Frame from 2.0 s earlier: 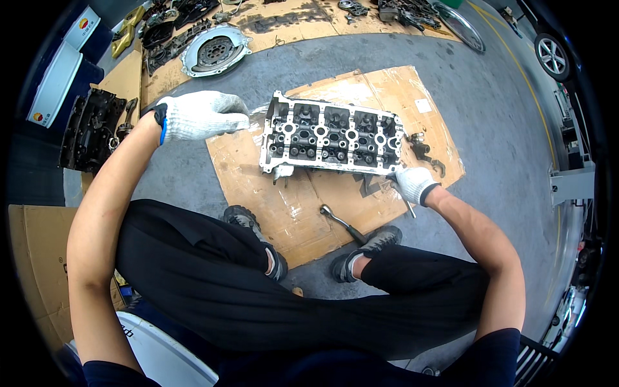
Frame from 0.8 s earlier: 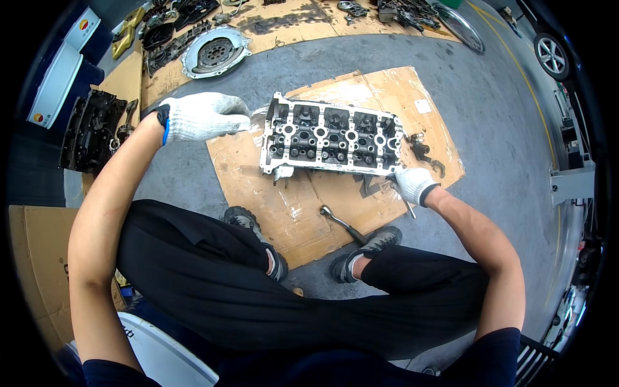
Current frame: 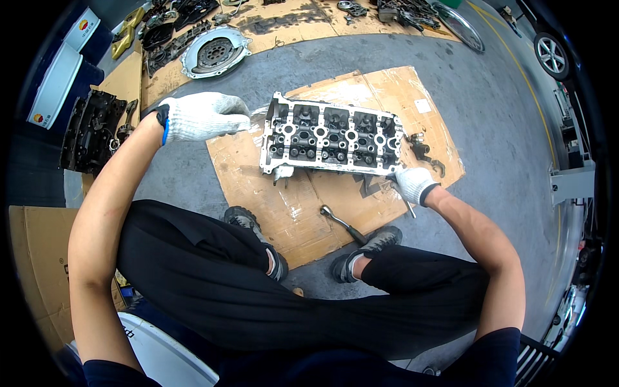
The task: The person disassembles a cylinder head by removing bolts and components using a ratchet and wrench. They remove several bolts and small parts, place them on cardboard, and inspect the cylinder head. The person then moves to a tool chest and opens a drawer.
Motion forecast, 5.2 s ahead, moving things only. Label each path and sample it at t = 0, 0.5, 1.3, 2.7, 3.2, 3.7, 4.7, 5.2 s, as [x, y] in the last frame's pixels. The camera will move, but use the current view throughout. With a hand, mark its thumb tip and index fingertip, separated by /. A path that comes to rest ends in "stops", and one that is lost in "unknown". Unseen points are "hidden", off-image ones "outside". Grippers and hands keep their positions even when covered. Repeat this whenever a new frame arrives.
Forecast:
right hand: [395, 183]/[400, 179] [394, 184]/[400, 180] [396, 182]/[399, 180] [392, 151]/[395, 159] [391, 152]/[393, 155] [412, 177]/[414, 176] [390, 139]/[393, 147] [391, 135]/[393, 146]

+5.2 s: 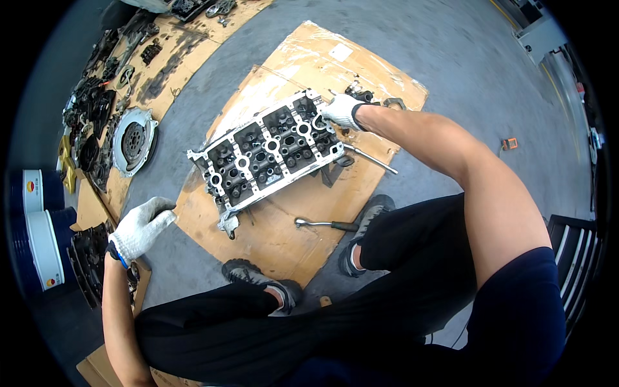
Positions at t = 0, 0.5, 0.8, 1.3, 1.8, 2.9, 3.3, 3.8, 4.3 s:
left hand: [172, 217]/[170, 210] [168, 219]/[167, 212] [170, 218]/[168, 210] [169, 216]/[168, 210] [169, 214]/[168, 208] [168, 219]/[166, 212] [167, 220]/[166, 214] [165, 221]/[164, 214] [171, 237]/[166, 222]
right hand: [318, 109]/[329, 117] [322, 110]/[330, 114] [334, 111]/[339, 118] [320, 115]/[327, 119] [322, 109]/[328, 117] [335, 116]/[343, 119] [331, 116]/[338, 120] [371, 108]/[372, 105] [353, 112]/[359, 107]

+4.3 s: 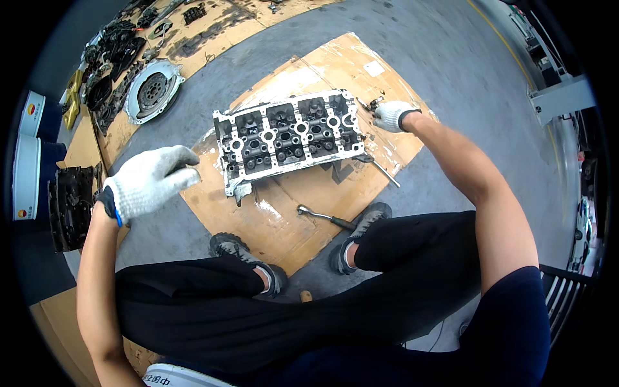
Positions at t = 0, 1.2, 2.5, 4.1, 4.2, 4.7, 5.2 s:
left hand: [193, 178]/[188, 164] [284, 252]/[287, 253] [521, 74]/[504, 71] unknown
right hand: [378, 122]/[382, 119] [388, 181]/[393, 179] [519, 381]/[502, 386] unknown

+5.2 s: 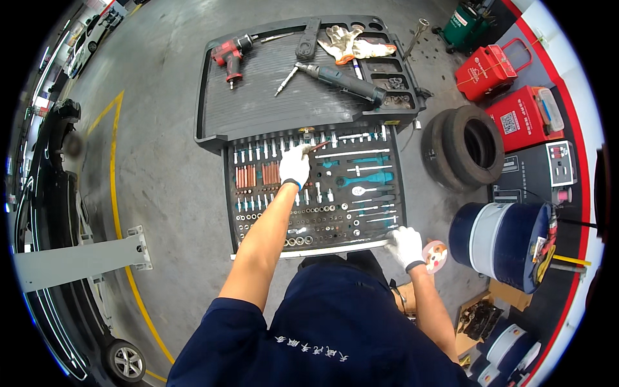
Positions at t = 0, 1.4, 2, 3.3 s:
chrome bit socket: hidden hidden [288, 231] [296, 296]
left hand: [306, 155]/[308, 147] [286, 144]/[278, 150] [285, 233]/[294, 214] [288, 296]/[299, 298]
right hand: [387, 247]/[390, 238] [385, 245]/[388, 239] [375, 199]/[379, 198] [382, 193]/[384, 188]

